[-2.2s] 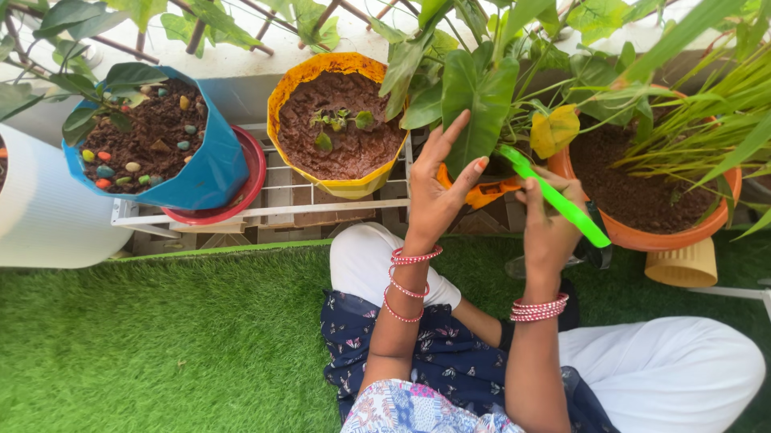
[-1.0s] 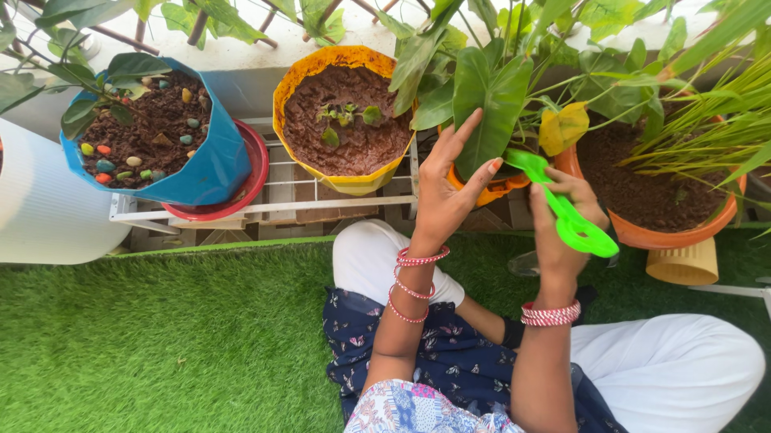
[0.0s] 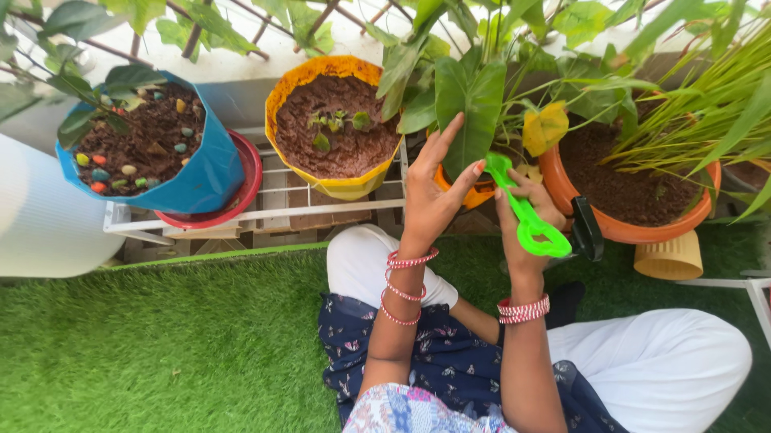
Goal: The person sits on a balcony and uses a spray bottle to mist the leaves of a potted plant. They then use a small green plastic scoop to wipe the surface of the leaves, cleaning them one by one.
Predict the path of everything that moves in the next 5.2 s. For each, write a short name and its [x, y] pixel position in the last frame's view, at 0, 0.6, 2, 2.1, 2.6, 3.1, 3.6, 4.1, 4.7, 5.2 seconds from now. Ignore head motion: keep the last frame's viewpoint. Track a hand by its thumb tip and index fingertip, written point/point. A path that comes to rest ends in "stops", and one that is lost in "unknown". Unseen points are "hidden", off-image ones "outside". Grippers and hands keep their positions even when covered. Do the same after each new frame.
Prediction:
green plastic scoop: [524, 209] [555, 209] [559, 205] [570, 211] [542, 207] [538, 207] [540, 210] [546, 205] [562, 205] [521, 207]
left hand: [482, 165]/[459, 117] [484, 166]/[459, 115] [482, 169]/[458, 116] [485, 167]/[460, 117] [486, 171]/[462, 119] [486, 171]/[464, 119] [451, 159]/[462, 119] [433, 167]/[464, 117] [422, 171]/[462, 117] [432, 173]/[470, 122]
right hand: [502, 188]/[511, 188] [535, 187]/[538, 190] [534, 188]/[539, 191] [549, 193]/[554, 193] [517, 190]/[528, 188] [518, 188]/[525, 189] [512, 195]/[531, 193] [520, 193]/[535, 189] [537, 188]/[545, 184] [491, 190]/[503, 183]

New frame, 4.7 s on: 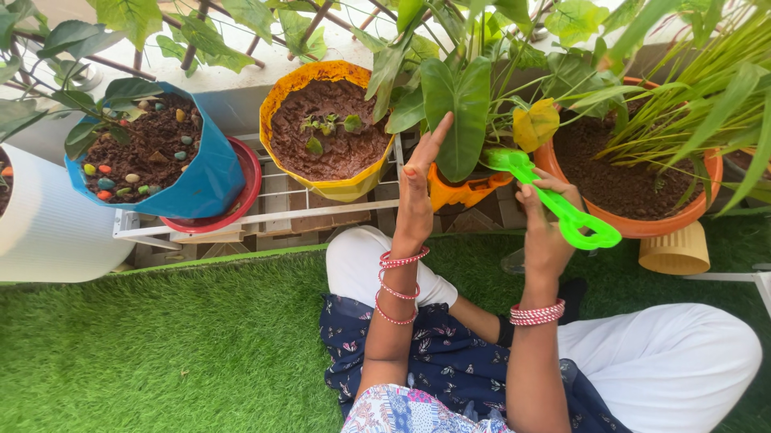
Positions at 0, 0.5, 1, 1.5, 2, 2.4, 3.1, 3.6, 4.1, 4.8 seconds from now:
green plastic scoop: [552, 200] [512, 202] [530, 200] [544, 199] [551, 199] [541, 194] [551, 198] [558, 195] [548, 196] [534, 196]
left hand: [406, 169]/[448, 115] [416, 171]/[456, 120] [424, 168]/[456, 117] [428, 171]/[456, 118] [429, 169]/[457, 120] [429, 169]/[455, 116] [428, 169]/[453, 117] [426, 166]/[449, 115] stops
right hand: [527, 183]/[535, 179] [482, 187]/[493, 180] [500, 185]/[512, 179] [514, 187]/[524, 183] [522, 182]/[530, 178] [514, 182]/[523, 177] [525, 182]/[533, 178] [530, 182]/[541, 173] [522, 181]/[528, 176] [510, 182]/[515, 178]

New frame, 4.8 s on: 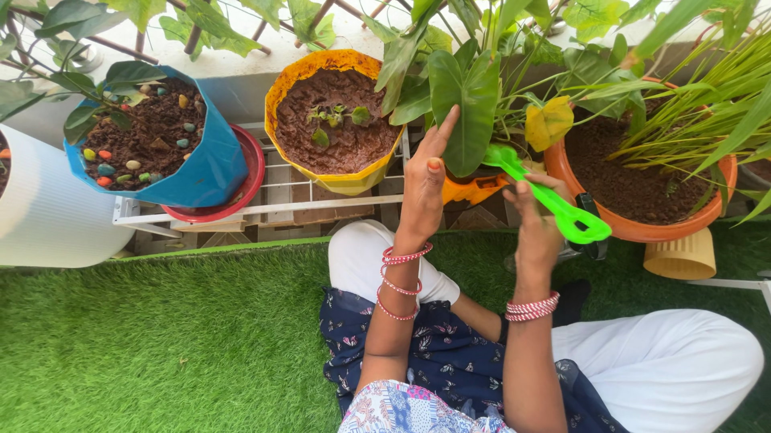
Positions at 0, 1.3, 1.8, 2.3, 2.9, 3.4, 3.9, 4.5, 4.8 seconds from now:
green plastic scoop: [546, 196] [571, 198] [569, 193] [566, 198] [552, 181] [609, 147] [597, 140] [568, 171] [544, 168]
left hand: [433, 159]/[453, 108] [436, 159]/[452, 106] [434, 160]/[452, 108] [436, 161]/[455, 108] [445, 165]/[457, 110] [476, 176]/[473, 121] [492, 133]/[481, 86] [468, 133]/[450, 89] [467, 136]/[450, 89]
right hand: [522, 181]/[527, 177] [544, 182]/[555, 175] [541, 179]/[550, 173] [540, 184]/[548, 179] [522, 171]/[535, 166] [576, 159]/[575, 150] [574, 147]/[577, 135] [535, 168]/[541, 159] [513, 156]/[518, 155]

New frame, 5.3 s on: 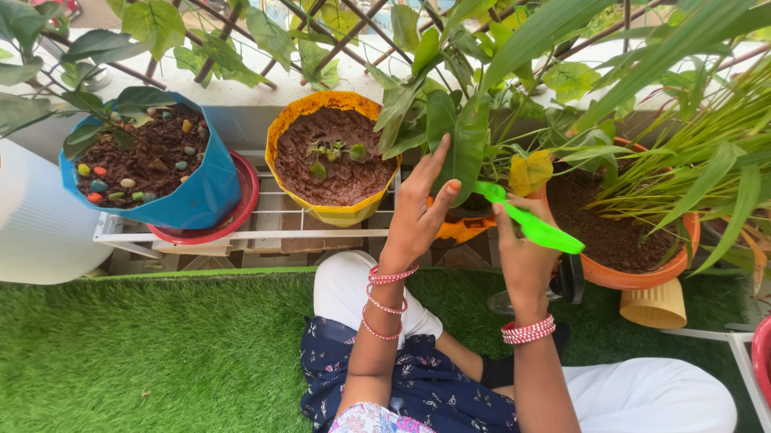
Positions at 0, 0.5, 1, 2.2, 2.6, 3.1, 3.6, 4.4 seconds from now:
green plastic scoop: [525, 218] [550, 201] [557, 184] [557, 178] [555, 175] [548, 173] [553, 179] [544, 190]
left hand: [461, 182]/[446, 137] [473, 192]/[453, 142] [477, 197]/[457, 144] [476, 197]/[456, 142] [476, 197]/[456, 142] [478, 198]/[456, 142] [477, 197]/[454, 140] [472, 194]/[449, 140]
right hand: [499, 207]/[508, 202] [522, 198]/[531, 194] [526, 190]/[536, 178] [527, 184]/[538, 177] [528, 178]/[539, 173] [515, 177]/[534, 166] [520, 180]/[535, 176] [508, 188]/[526, 184]

